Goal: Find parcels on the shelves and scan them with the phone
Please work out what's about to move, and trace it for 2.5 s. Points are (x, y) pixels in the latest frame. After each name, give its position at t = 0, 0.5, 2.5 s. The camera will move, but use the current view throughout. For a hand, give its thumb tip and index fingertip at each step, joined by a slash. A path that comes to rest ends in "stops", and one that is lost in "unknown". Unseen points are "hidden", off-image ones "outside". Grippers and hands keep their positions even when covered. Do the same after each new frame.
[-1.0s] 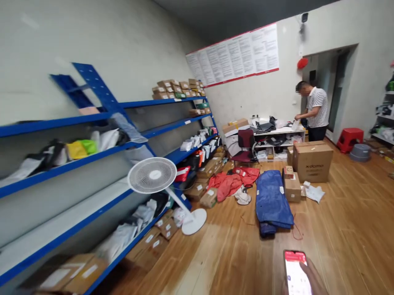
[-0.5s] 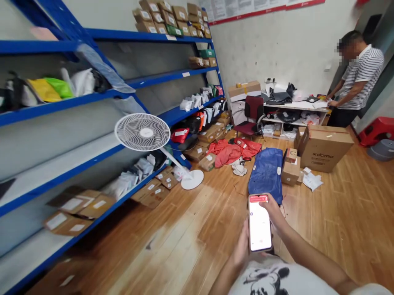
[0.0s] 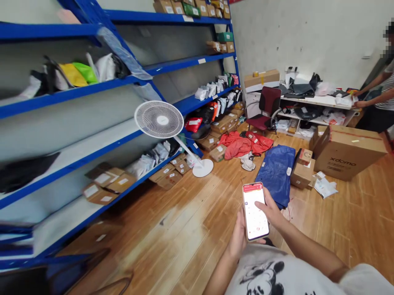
smartphone: (255, 211) (234, 208) (223, 208)
left hand: (242, 210)/(248, 199) (219, 207)/(231, 196) (213, 218)/(214, 196)
right hand: (254, 203)/(255, 187) (241, 220)/(233, 201) (225, 211)/(221, 204)

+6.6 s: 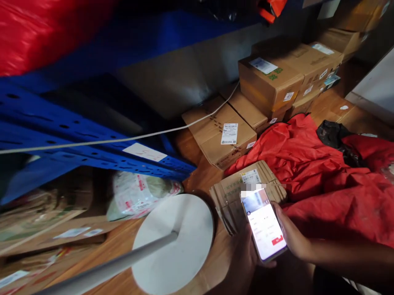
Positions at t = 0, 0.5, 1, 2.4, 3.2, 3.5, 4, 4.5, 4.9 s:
smartphone: (263, 224) (264, 226) (265, 227) (281, 229) hidden hidden hidden hidden hidden
left hand: (251, 222)/(262, 217) (252, 224)/(259, 219) (253, 225)/(259, 220) (268, 227)/(278, 218) unknown
right hand: (276, 206)/(262, 207) (275, 209)/(258, 214) (279, 213)/(263, 214) (298, 257)/(277, 209) unknown

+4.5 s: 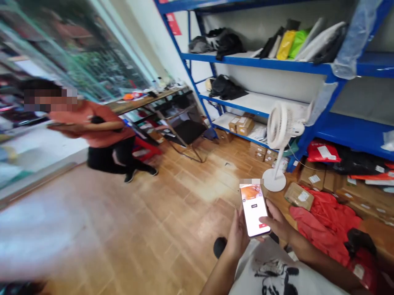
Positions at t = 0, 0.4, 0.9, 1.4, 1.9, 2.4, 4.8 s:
smartphone: (254, 209) (106, 277) outside outside outside outside outside
left hand: (238, 208)/(249, 198) outside/(117, 252) outside outside outside unknown
right hand: (257, 219)/(253, 206) (99, 288)/(117, 263) outside outside outside outside outside

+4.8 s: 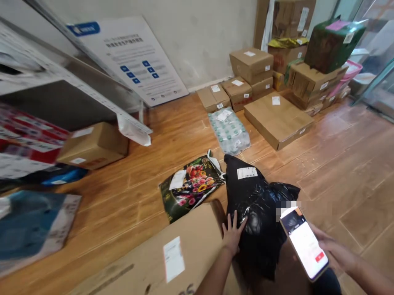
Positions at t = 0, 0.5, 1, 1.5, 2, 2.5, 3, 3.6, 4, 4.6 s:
smartphone: (304, 243) (299, 224) (290, 213) (288, 211) (289, 211) (290, 213) (294, 223) (233, 221) (167, 212) (157, 203)
black plastic parcel bag: (260, 209) (276, 201) (292, 193) (307, 186) (309, 184) (311, 185) (287, 202) stops
right hand: (319, 249)/(297, 225) (307, 226)/(293, 212) (296, 222)/(286, 202) (292, 219)/(285, 202) (297, 230)/(284, 201) (297, 229)/(287, 200) (300, 231)/(294, 210) (237, 232)/(229, 211) (164, 207)/(163, 206) (156, 194)/(154, 196)

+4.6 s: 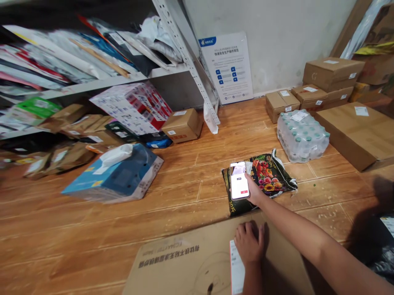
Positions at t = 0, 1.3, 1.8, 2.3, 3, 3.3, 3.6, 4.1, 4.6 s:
smartphone: (239, 180) (260, 206) (305, 287) outside outside outside outside outside outside
left hand: (258, 226)/(253, 228) (257, 228)/(252, 225) (241, 240)/(242, 239) outside outside outside outside outside outside
right hand: (243, 170)/(236, 173) (265, 230)/(256, 195) outside/(295, 262) outside outside outside outside outside outside

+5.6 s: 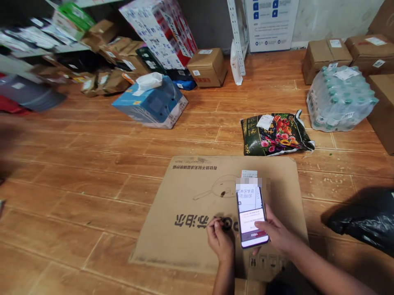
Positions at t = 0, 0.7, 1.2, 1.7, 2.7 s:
right hand: (253, 225)/(249, 204) (253, 222)/(247, 212) (251, 230)/(247, 211) (247, 246)/(250, 213) (244, 250)/(247, 212)

